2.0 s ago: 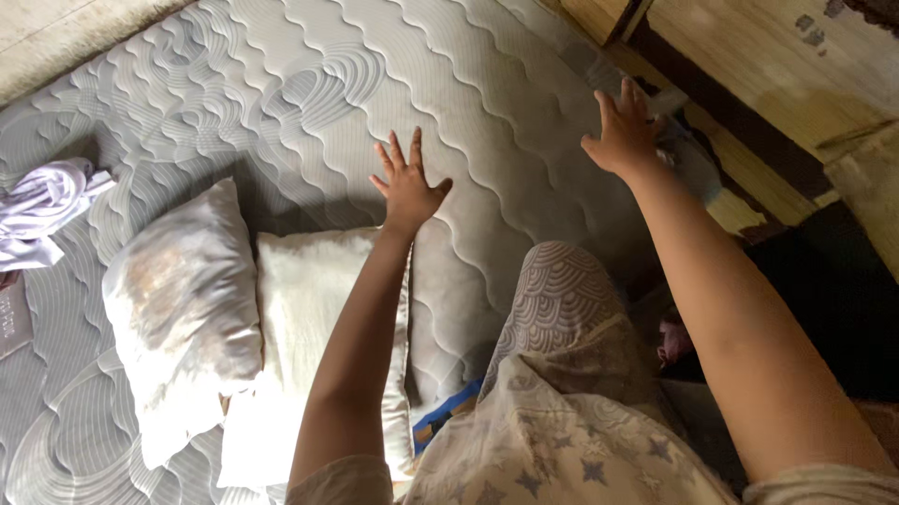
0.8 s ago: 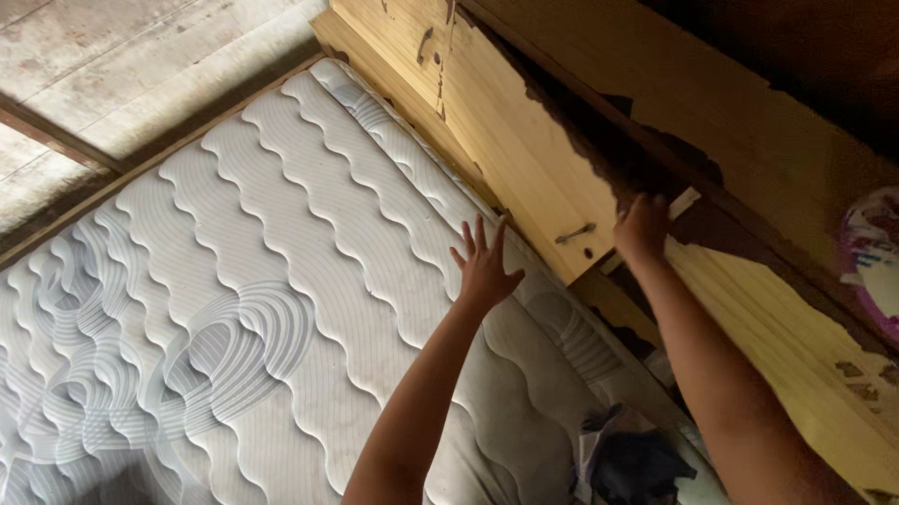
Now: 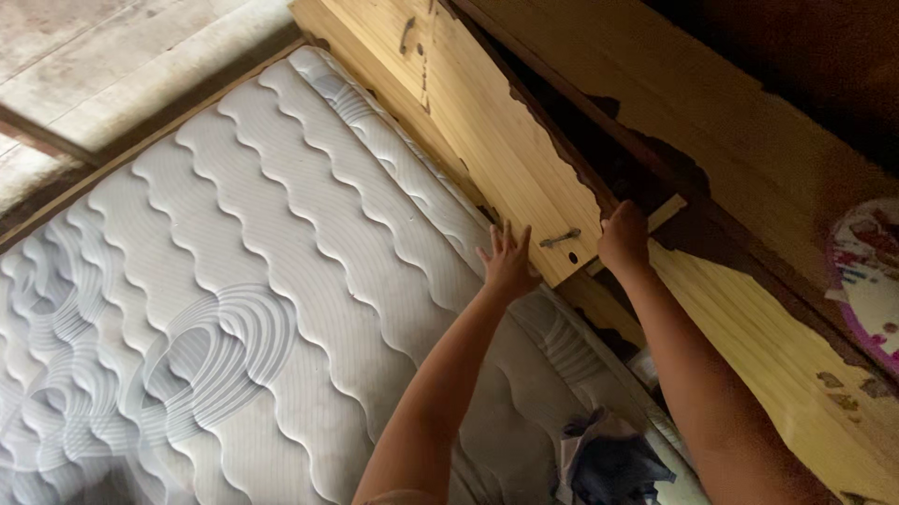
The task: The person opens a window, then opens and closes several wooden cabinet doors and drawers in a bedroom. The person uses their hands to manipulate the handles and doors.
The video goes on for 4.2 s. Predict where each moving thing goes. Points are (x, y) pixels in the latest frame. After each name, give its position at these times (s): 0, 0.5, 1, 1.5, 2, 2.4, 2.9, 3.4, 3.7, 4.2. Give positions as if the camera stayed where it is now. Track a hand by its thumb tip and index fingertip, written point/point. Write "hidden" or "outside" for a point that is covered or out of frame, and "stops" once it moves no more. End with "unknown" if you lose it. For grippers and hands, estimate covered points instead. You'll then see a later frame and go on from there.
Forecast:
wooden cabinet door with chipped top edge and metal handle: (513, 147) (520, 148) (517, 145) (467, 163) (424, 157) (385, 152) (468, 158) stops
wooden cabinet door with peeling edges and sticker marks: (787, 358) (787, 358) (787, 358) (787, 358) (787, 358) (787, 358) (787, 358) (787, 358) (777, 363) (758, 396)
left hand: (542, 280)/(529, 226) (578, 276)/(560, 229) (574, 282)/(558, 234) (475, 296)/(462, 254) (399, 291)/(381, 245) (342, 274)/(299, 258) (479, 294)/(501, 269) (581, 342)/(599, 306) (632, 378)/(659, 346) (658, 430)/(679, 376)
right hand: (606, 225)/(614, 221) (607, 218)/(620, 202) (648, 259)/(681, 195) (635, 268)/(665, 206) (575, 285)/(584, 235) (570, 303)/(586, 255) (653, 357)/(685, 314) (790, 446)/(875, 460) (865, 498)/outside outside

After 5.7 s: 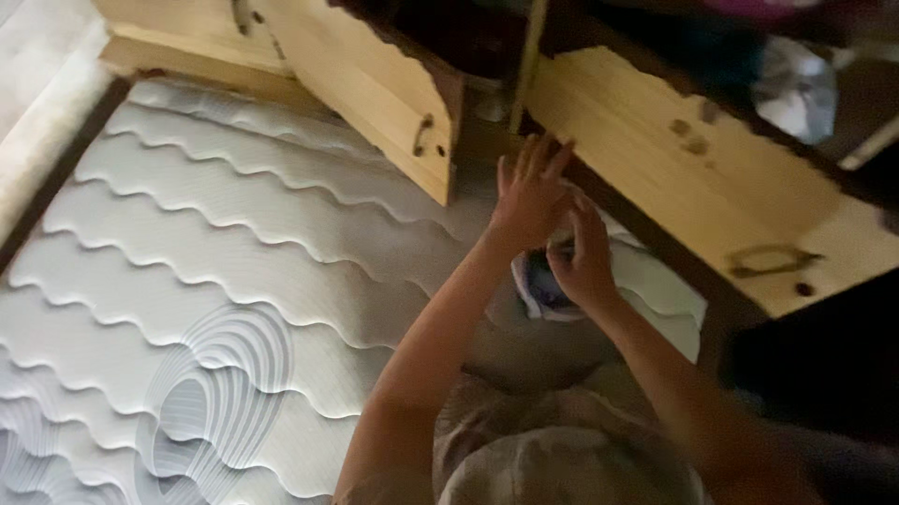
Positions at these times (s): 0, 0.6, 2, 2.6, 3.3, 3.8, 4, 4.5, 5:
wooden cabinet door with chipped top edge and metal handle: (372, 91) (368, 74) (342, 37) stops
light wooden cabinet door with a crack: (190, 21) (190, 21) outside outside outside (102, 8) (46, 0) outside outside
left hand: (572, 196)/(566, 142) (349, 185)/(314, 162) (288, 217)/(242, 194) (286, 218)/(245, 198) (270, 203)/(242, 191) (129, 26)/(114, 2) (96, 45)/(97, 33) outside outside
right hand: (546, 240)/(565, 199) (403, 177)/(394, 141) (257, 29)/(249, 6) (260, 31)/(270, 26) (253, 38)/(264, 35) (133, 104)/(141, 90) (101, 132)/(112, 130) outside outside

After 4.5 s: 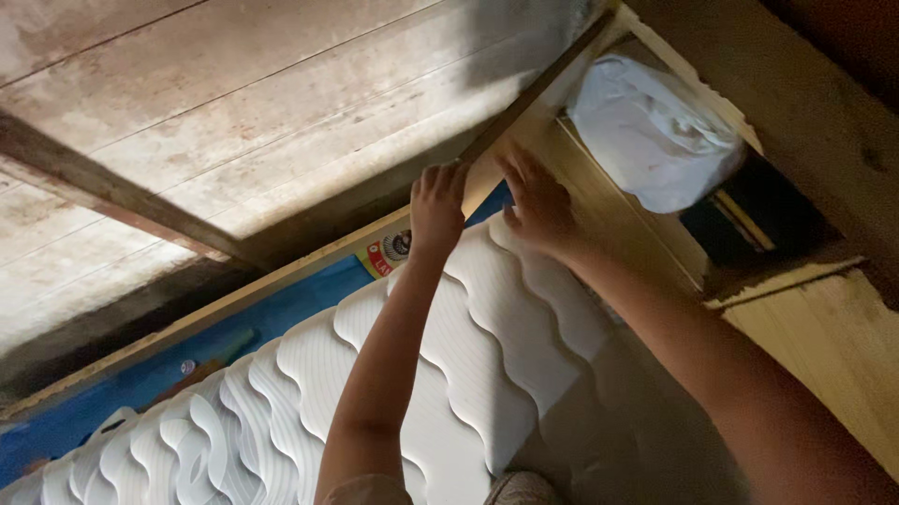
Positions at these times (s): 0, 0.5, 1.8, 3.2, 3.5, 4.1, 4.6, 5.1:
light wooden cabinet door with a crack: (520, 112) (482, 111) (476, 56) (463, 65) stops
left hand: (452, 195)/(465, 162) (397, 234)/(363, 214) (433, 318)/(406, 272) (602, 314)/(581, 259) (874, 439)/(887, 359) outside outside outside
right hand: (506, 211)/(497, 166) (401, 115)/(393, 68) (367, 35)/outside (834, 317)/outside outside outside outside outside

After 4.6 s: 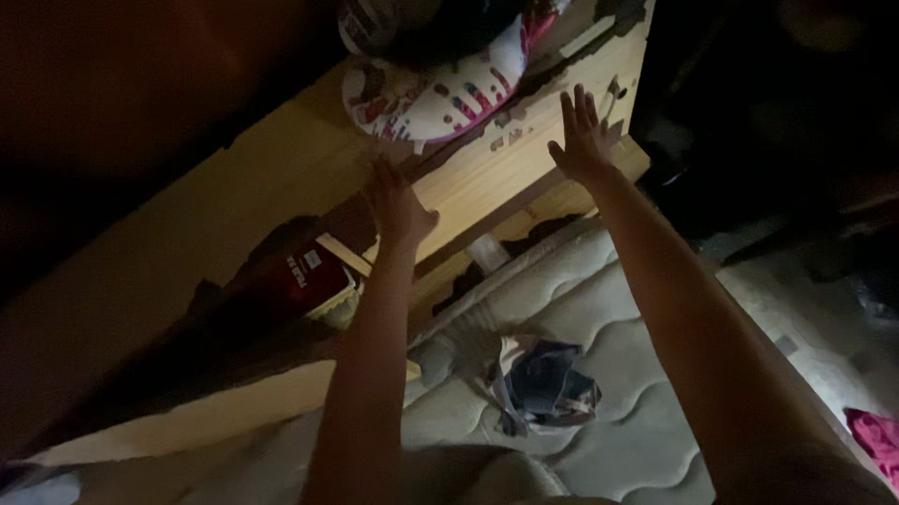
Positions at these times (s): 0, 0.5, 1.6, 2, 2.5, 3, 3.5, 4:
wooden cabinet door with peeling edges and sticker marks: (506, 161) (509, 163) (560, 194) (572, 231) (576, 269) (529, 340) (523, 402) (475, 404)
left hand: (436, 208)/(385, 154) (443, 216)/(388, 161) (452, 208)/(393, 155) (488, 266)/(452, 202) (611, 370)/(596, 296) outside/(732, 447) outside/(667, 502) outside
right hand: (550, 144)/(564, 93) (560, 126)/(564, 75) (642, 180)/(681, 162) (675, 255)/(717, 245) (655, 356)/(702, 341) outside/(645, 480) outside outside

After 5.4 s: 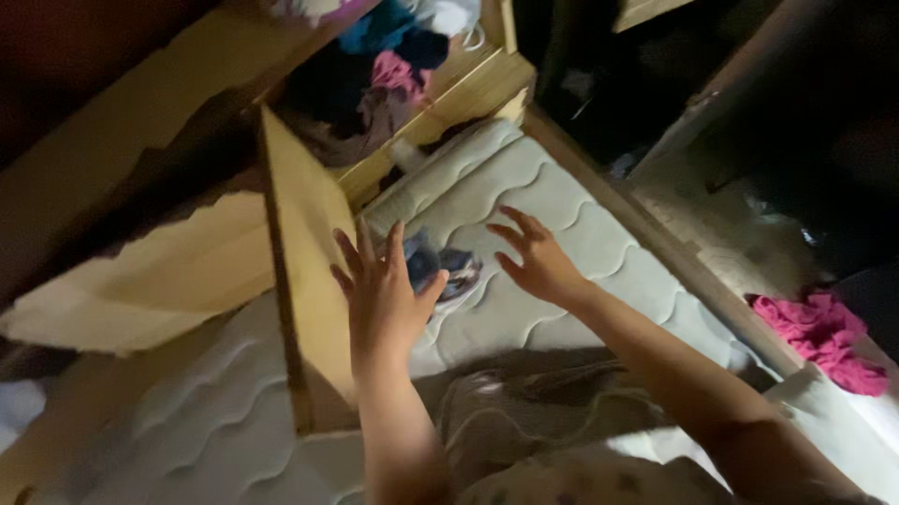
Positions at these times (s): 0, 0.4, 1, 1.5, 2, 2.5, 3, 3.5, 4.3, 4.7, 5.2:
large off-white cupboard door with latch: (649, 11) (649, 11) (649, 11) outside outside outside outside outside outside stops
small dark brown cupboard door: (723, 91) (723, 91) (723, 91) (723, 91) (760, 72) (748, 82) (754, 60) (755, 56) (766, 28) (786, 22) (786, 22)
left hand: (443, 271)/(392, 219) (578, 195)/(539, 131) (699, 147)/(690, 72) outside outside outside outside outside outside outside outside
right hand: (498, 257)/(489, 224) (675, 189)/(683, 148) (842, 194)/(866, 154) (845, 129)/(889, 90) (751, 54)/(793, 14) (728, 60)/(729, 58) (725, 22)/(737, 16) (711, 25)/(717, 6) (804, 12)/outside (818, 13)/outside outside

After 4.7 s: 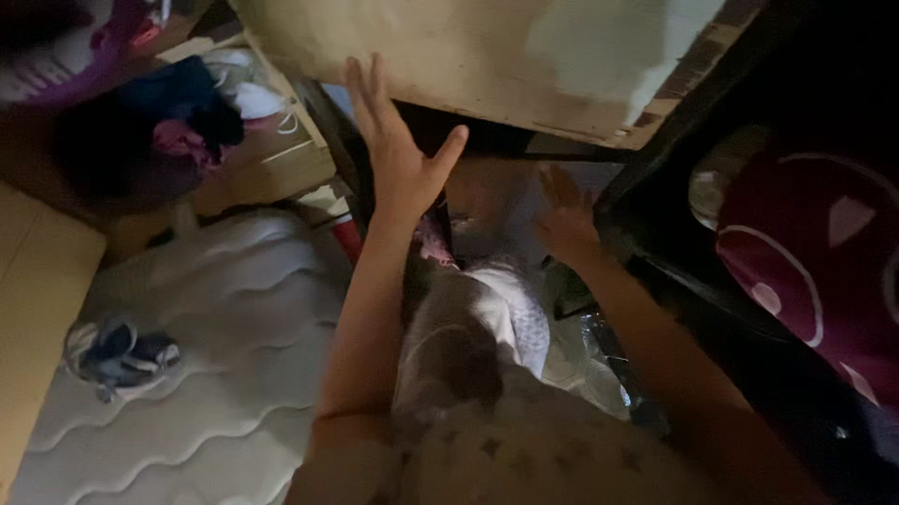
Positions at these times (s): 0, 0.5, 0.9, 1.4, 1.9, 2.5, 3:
left hand: (467, 124)/(375, 62) (513, 162)/(412, 108) (503, 328)/(403, 315) outside outside outside outside
right hand: (534, 216)/(539, 169) (557, 220)/(558, 169) (534, 307)/(522, 263) outside/(367, 485) outside outside outside

